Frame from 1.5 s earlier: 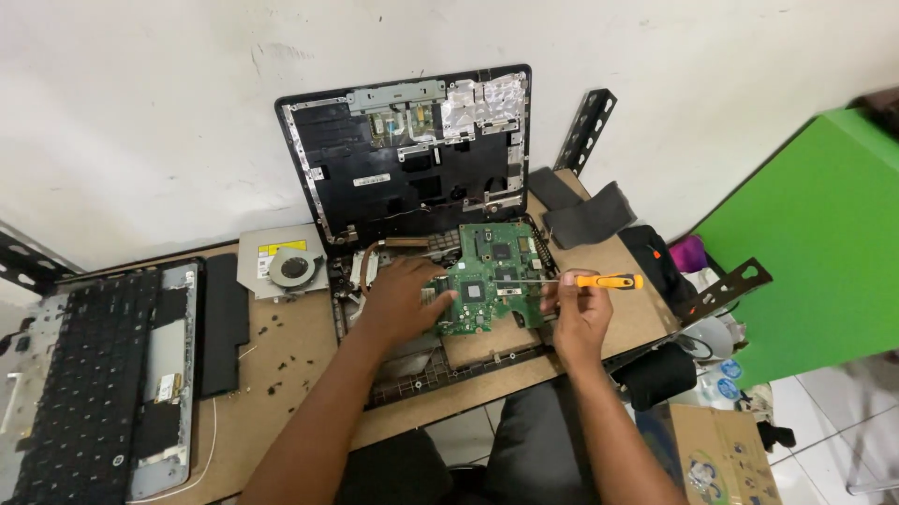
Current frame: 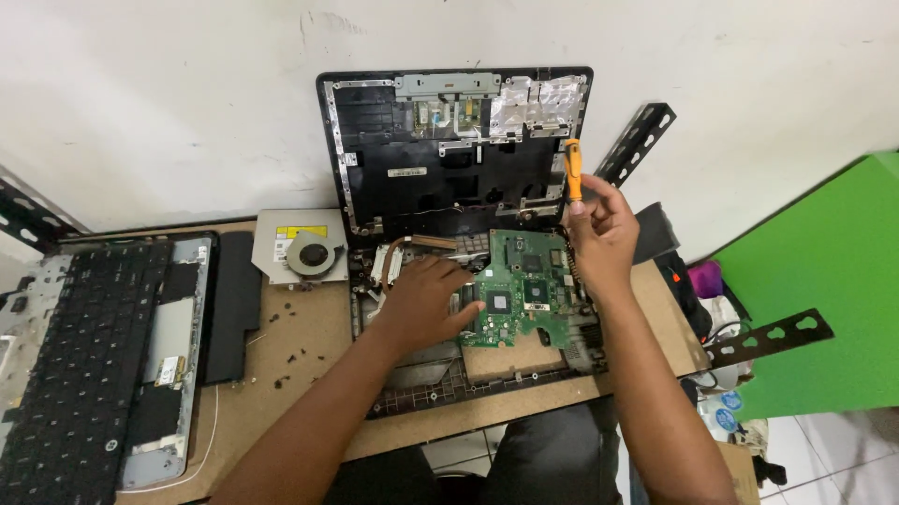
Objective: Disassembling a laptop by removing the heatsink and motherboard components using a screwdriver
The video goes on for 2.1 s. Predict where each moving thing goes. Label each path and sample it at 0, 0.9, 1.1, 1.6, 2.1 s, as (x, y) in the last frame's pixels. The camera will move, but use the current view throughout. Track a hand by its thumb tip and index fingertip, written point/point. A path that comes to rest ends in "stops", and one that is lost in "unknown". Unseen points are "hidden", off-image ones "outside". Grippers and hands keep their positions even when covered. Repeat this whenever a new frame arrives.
orange-handled screwdriver: (576, 196) (584, 220) (579, 232) (578, 244) (570, 246)
left hand: (480, 304)/(473, 280) (488, 342)/(479, 278) stops
right hand: (578, 201)/(588, 176) (573, 220)/(573, 205) (561, 234)/(570, 214) (557, 246)/(570, 227) (552, 247)/(554, 235)

